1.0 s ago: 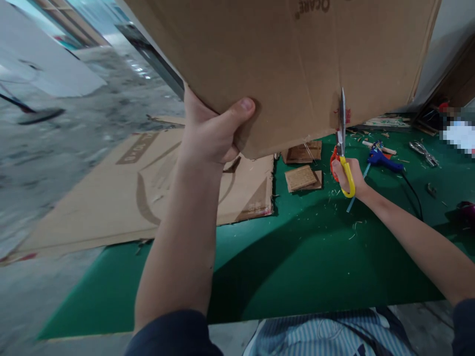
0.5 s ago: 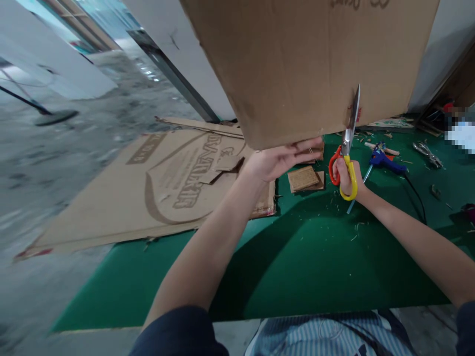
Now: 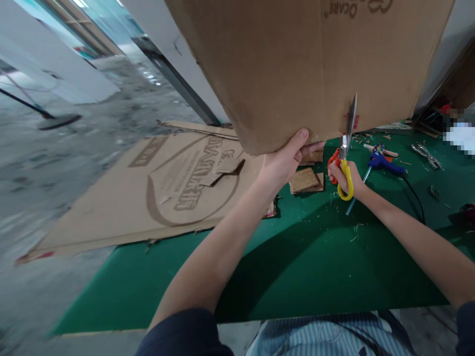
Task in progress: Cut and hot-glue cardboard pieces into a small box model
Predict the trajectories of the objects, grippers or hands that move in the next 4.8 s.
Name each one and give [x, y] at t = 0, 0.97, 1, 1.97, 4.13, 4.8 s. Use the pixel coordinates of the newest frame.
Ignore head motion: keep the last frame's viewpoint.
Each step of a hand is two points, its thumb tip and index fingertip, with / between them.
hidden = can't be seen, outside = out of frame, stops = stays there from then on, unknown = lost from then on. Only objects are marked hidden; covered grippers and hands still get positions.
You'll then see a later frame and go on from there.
large brown cardboard sheet with small logo: [312, 57] [314, 71] [314, 70] [306, 72] [302, 68] [295, 72]
left hand: [312, 132]/[309, 127] [306, 135]/[305, 134] [307, 136]/[307, 133] [317, 140]/[315, 138] [267, 127]/[262, 112] [273, 132]/[267, 118]
right hand: [327, 163]/[331, 177] [330, 159]/[334, 176] [330, 159]/[334, 175] [327, 158]/[332, 174] [339, 159]/[341, 174] [337, 155]/[331, 171]

